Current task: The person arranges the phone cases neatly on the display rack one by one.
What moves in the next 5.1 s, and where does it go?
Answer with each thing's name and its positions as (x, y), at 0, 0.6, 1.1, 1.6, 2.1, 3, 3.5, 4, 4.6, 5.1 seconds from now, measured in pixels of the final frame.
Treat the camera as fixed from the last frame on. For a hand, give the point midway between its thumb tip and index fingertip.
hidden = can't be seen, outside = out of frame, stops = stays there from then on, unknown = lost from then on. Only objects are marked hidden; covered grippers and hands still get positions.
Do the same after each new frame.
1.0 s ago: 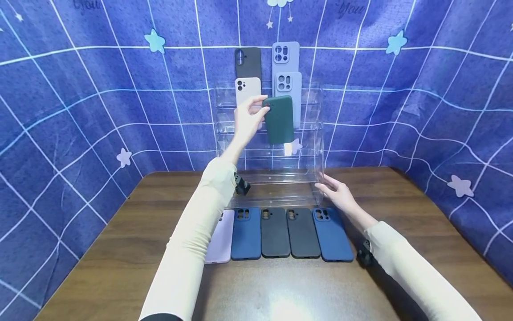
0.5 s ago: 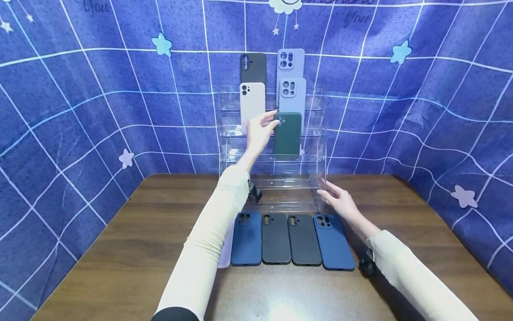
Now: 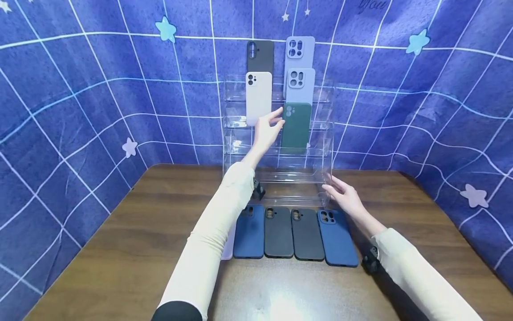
pale lilac phone case: (229, 241) (229, 241) (229, 241) (229, 241) (229, 241) (229, 241) (218, 237) (217, 238) (216, 237) (214, 227)
left hand: (278, 113) (272, 121) (251, 133) (233, 151) (213, 166) (211, 201) (213, 209) (212, 214) (210, 209) (208, 197)

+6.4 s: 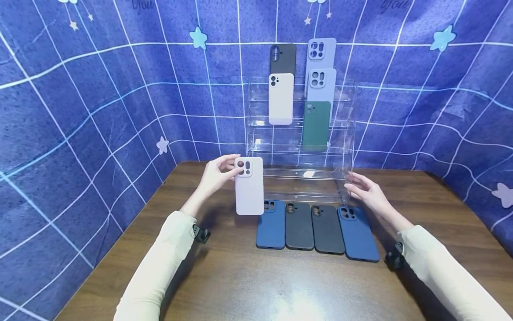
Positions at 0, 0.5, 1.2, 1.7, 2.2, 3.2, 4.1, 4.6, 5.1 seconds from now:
pale lilac phone case: (249, 186) (257, 168) (264, 140) (267, 121) (272, 116) (277, 123) stops
left hand: (235, 162) (244, 144) (249, 117) (248, 99) (254, 94) (258, 114) (254, 140) (255, 167) (260, 189)

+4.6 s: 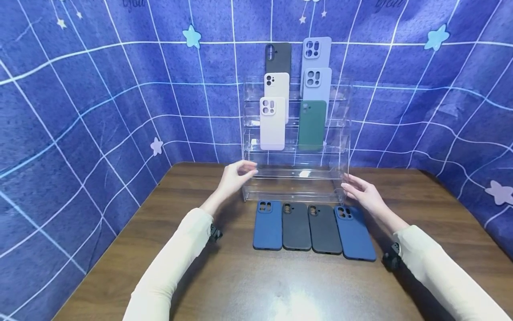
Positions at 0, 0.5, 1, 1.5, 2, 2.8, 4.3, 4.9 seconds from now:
blue phone case: (268, 225) (268, 225) (268, 225) (264, 232) (261, 236) (260, 238) (264, 206) (274, 182)
left hand: (251, 168) (256, 190) (258, 205) (255, 212) (255, 211) (252, 214) (252, 180) (262, 156)

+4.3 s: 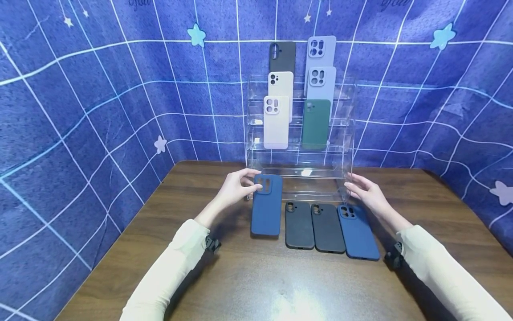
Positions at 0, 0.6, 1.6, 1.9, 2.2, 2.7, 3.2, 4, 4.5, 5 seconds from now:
blue phone case: (267, 205) (277, 180) (300, 147) (303, 141) (307, 140) (315, 148) stops
left hand: (256, 179) (266, 155) (285, 124) (287, 119) (293, 119) (304, 127) (298, 133) (287, 158) (287, 183) (289, 199)

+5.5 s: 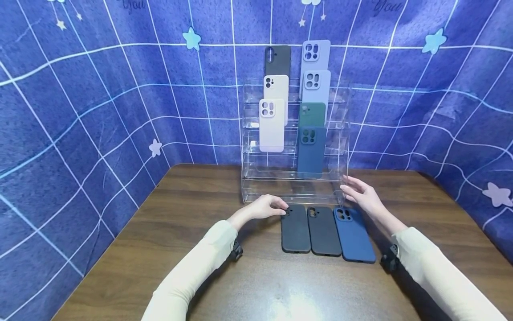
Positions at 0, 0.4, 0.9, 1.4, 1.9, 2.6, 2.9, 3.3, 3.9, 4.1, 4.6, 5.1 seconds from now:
black phone case: (295, 228) (291, 232) (289, 233) (290, 235) (286, 231) (280, 223) (279, 214) (277, 209) (277, 204) (276, 198) (275, 180) (273, 156)
left hand: (281, 210) (276, 212) (273, 211) (273, 215) (271, 211) (269, 197) (266, 189) (265, 185) (264, 179) (262, 174) (260, 157) (255, 135)

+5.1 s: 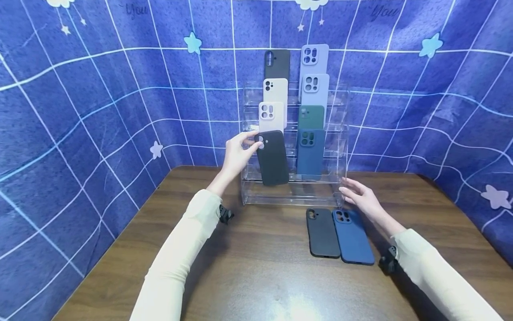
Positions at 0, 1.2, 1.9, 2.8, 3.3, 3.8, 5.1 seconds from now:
left hand: (255, 137) (259, 136) (244, 138) (236, 162) (238, 168) stops
right hand: (337, 183) (338, 183) (338, 183) (339, 194) (343, 211) (343, 217) (355, 205)

